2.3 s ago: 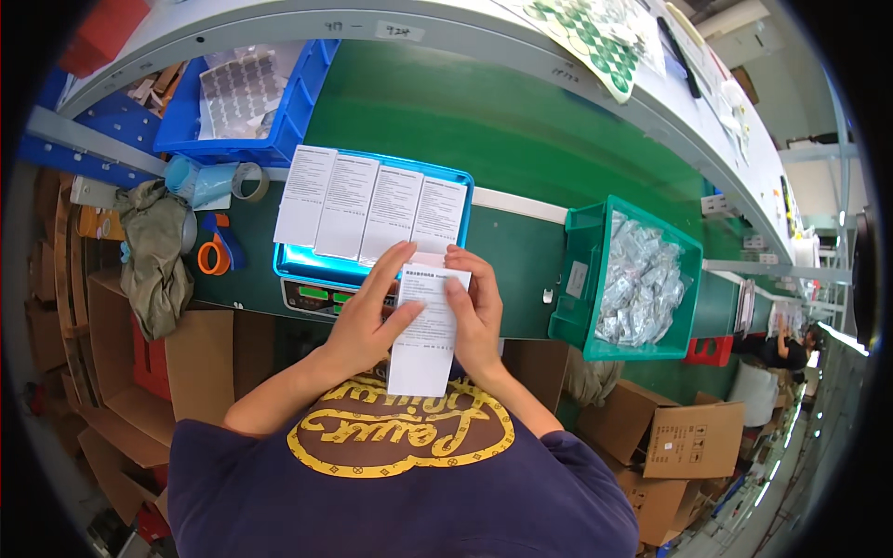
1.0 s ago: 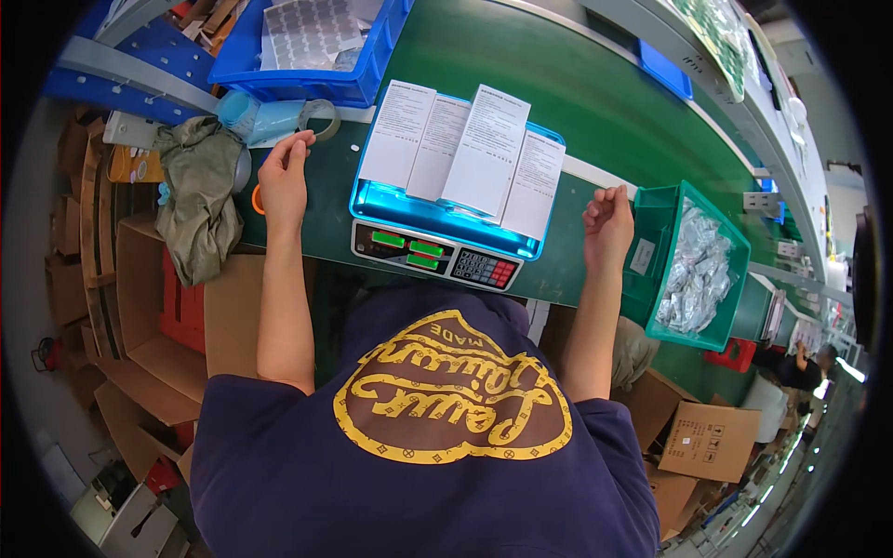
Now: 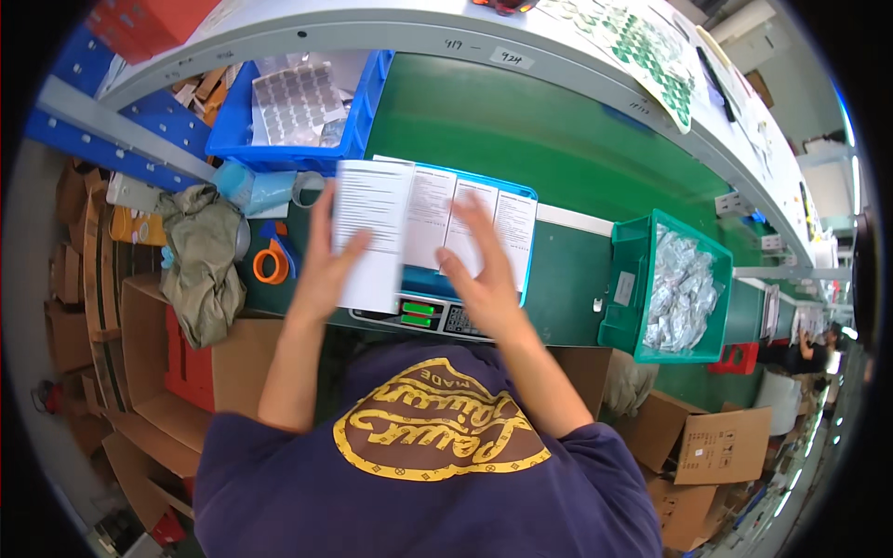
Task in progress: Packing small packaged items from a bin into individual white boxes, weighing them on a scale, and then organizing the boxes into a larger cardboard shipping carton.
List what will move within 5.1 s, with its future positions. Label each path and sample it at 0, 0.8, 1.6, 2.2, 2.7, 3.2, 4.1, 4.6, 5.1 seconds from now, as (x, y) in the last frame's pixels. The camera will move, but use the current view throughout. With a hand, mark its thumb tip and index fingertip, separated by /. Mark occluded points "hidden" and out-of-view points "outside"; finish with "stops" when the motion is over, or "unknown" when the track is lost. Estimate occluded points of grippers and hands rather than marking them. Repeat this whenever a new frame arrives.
white product box: (371, 234) (349, 200) (466, 257) (557, 362) (555, 334) (568, 332) (566, 338) hidden hidden
row of white product boxes: (458, 223) (457, 230) (585, 314) (574, 398) (560, 378) (562, 378) (554, 365) stops
left hand: (369, 231)/(341, 186) (359, 189)/(353, 185) (426, 301)/(400, 218) (555, 356)/(545, 341) (553, 325)/(545, 321) (567, 321)/(561, 314) (523, 347)/(525, 343) (524, 406)/(514, 397) (527, 416)/(525, 407)
right hand: (452, 250)/(473, 199) (516, 244)/(534, 229) (672, 374)/(678, 353) (606, 434)/(607, 433) (585, 411)/(585, 416) (579, 414)/(579, 419) (536, 391)/(545, 391) (502, 491)/(503, 478) (506, 452)/(506, 445)

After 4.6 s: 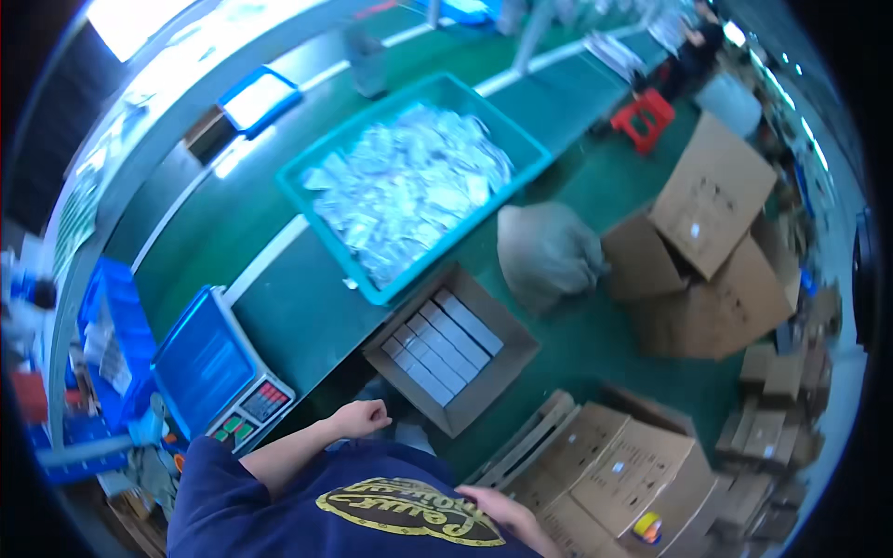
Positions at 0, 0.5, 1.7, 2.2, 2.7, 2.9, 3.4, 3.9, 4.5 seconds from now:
white product box: (366, 63) (366, 63) (366, 63) (319, 82) (177, 225) (165, 303) (198, 409) (283, 477) (282, 464)
small clear accessory packet: hidden hidden hidden (371, 186) (288, 232) (188, 313) (212, 405) hidden hidden
left hand: (392, 420)/(380, 419) (370, 438)/(370, 428) (289, 127)/(270, 121) (304, 106)/(296, 95) (208, 261)/(182, 240) (226, 332)/(185, 289) (245, 439)/(177, 378) (283, 433)/(287, 404) (285, 444)/(267, 380)
right hand: (454, 503)/(446, 491) (385, 481)/(389, 471) (366, 231)/(372, 226) (349, 192)/(369, 185) (297, 228)/(325, 201) (199, 317)/(216, 294) (245, 465)/(218, 416) (283, 439)/(293, 417) (274, 450)/(259, 412)

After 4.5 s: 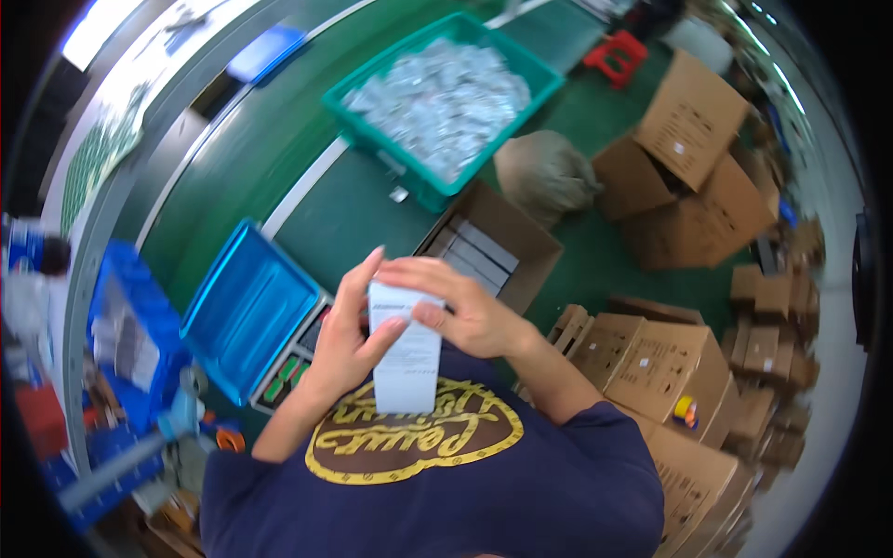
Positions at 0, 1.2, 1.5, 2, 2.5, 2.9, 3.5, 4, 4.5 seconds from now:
white product box: (406, 346) (207, 356) (203, 345) stops
small clear accessory packet: hidden hidden hidden hidden hidden (405, 141) (587, 232) (625, 151) (592, 96)
left hand: (401, 325)/(375, 258) (177, 351)/(176, 352) (159, 333)/(150, 332) (271, 250)/(265, 234) (414, 283)/(401, 261) (463, 374)/(448, 362) (584, 234)/(578, 233) (613, 136)/(596, 125) (427, 11)/(379, 8)
right hand: (414, 314)/(386, 281) (412, 138)/(414, 127) (412, 172)/(416, 165) (395, 153)/(413, 148) (387, 164)/(395, 148) (399, 160)/(398, 145) (590, 230)/(580, 222) (629, 148)/(623, 143) (597, 93)/(593, 88)

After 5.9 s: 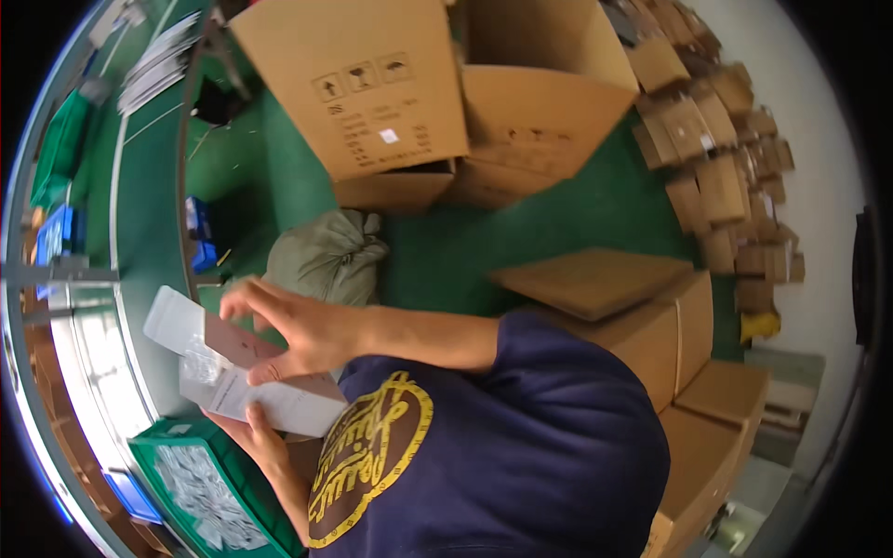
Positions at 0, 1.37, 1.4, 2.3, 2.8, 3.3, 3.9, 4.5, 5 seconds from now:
white product box: (258, 379) (229, 526) (226, 528) (247, 531) (392, 546) outside outside outside outside
left hand: (249, 402)/(206, 376) (279, 464)/(215, 452) (276, 464)/(213, 453) (285, 465)/(226, 460) (384, 496)/(361, 509) outside outside outside outside
right hand: (257, 384)/(223, 324) (236, 456)/(228, 454) (231, 457)/(225, 455) (266, 463)/(244, 458) (372, 497)/(344, 499) outside outside outside outside

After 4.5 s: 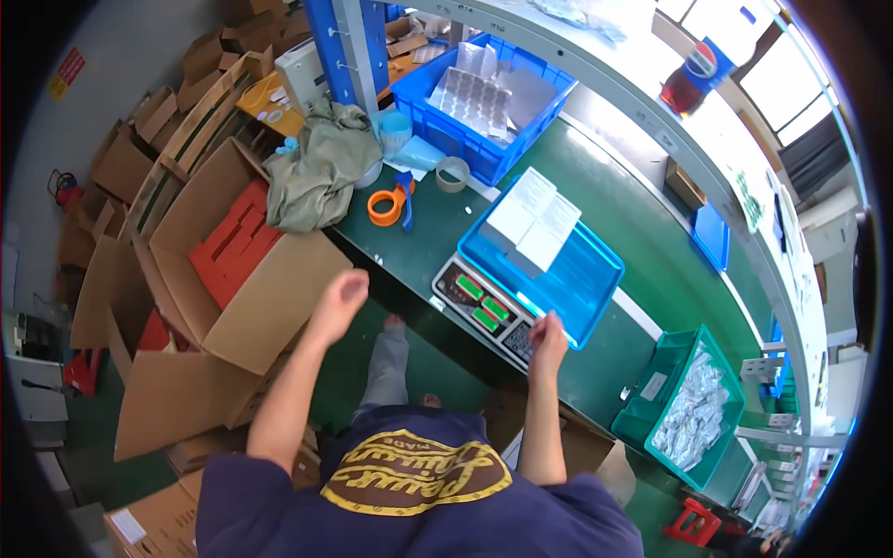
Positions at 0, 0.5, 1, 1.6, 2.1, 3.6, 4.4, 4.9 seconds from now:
blue-backed label roll: (392, 130) (395, 139) (355, 129) (343, 145) (412, 142) stops
light blue label backing sheet: (417, 155) (417, 155) (417, 155) (404, 108) (526, 192) (567, 309) (519, 258) (552, 251)
white sticker marked 50: hidden hidden hidden hidden hidden (546, 329) (559, 305) (611, 364)
left hand: (366, 291)/(366, 277) (384, 157)/(398, 139) (357, 137)/(351, 133) (352, 152)/(346, 149) (418, 164)/(424, 145) (551, 309)/(549, 299) (522, 309)/(537, 297) (537, 272)/(537, 276)
right hand: (556, 312)/(541, 326) (451, 316)/(455, 306) (435, 237)/(437, 224) (431, 126)/(437, 124) (556, 208)/(561, 197) (551, 344)/(565, 340) (545, 322)/(561, 315) (602, 351)/(607, 343)

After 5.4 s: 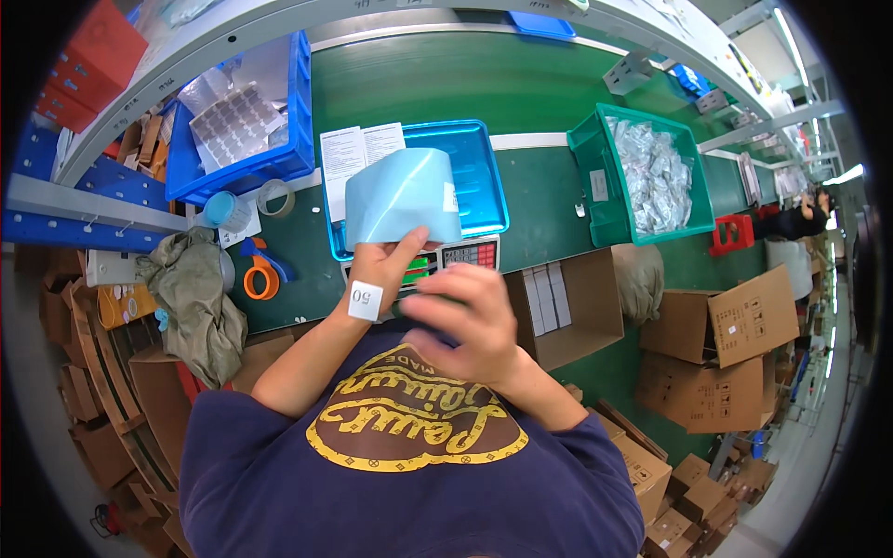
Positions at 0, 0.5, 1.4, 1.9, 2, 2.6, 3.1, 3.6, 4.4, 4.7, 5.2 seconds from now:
light blue label backing sheet: (400, 199) (366, 217) (298, 254) (298, 254) (298, 254) (305, 254) (188, 252) (189, 262) stops
white sticker marked 50: (364, 300) (351, 328) (362, 340) (368, 345) (359, 350) (299, 371) (165, 288) (310, 333) (520, 112) (535, 86) (514, 90)
white printed sticker: (451, 198) (421, 260) (372, 249) (412, 296) (388, 291) (279, 328) (148, 253) (344, 275) (532, 72) hidden hidden
white product box: (628, 73) (628, 73) (628, 73) (628, 73) (628, 73) (628, 73) (628, 73) (628, 73) (628, 73) (628, 73) (574, 70)
small clear accessory packet: hidden hidden hidden hidden hidden hidden hidden hidden hidden (621, 223) (646, 219)
left hand: (422, 230)/(422, 211) (400, 261)/(394, 233) (305, 269)/(305, 277) (421, 306)/(433, 266) (405, 303)/(407, 267) (306, 326)/(273, 303) (178, 248)/(158, 231) (372, 296)/(376, 238) (568, 93)/(547, 62) (560, 73)/(526, 63) (547, 78)/(530, 55)
right hand: (417, 320)/(413, 298) (423, 260)/(424, 235) (393, 243)/(387, 232) (417, 294)/(432, 262) (423, 291)/(436, 264) (328, 297)/(312, 277) (284, 187)/(281, 146) (482, 309)/(479, 281) (623, 205)/(630, 197) (609, 229)/(618, 212) (641, 220)/(646, 217)

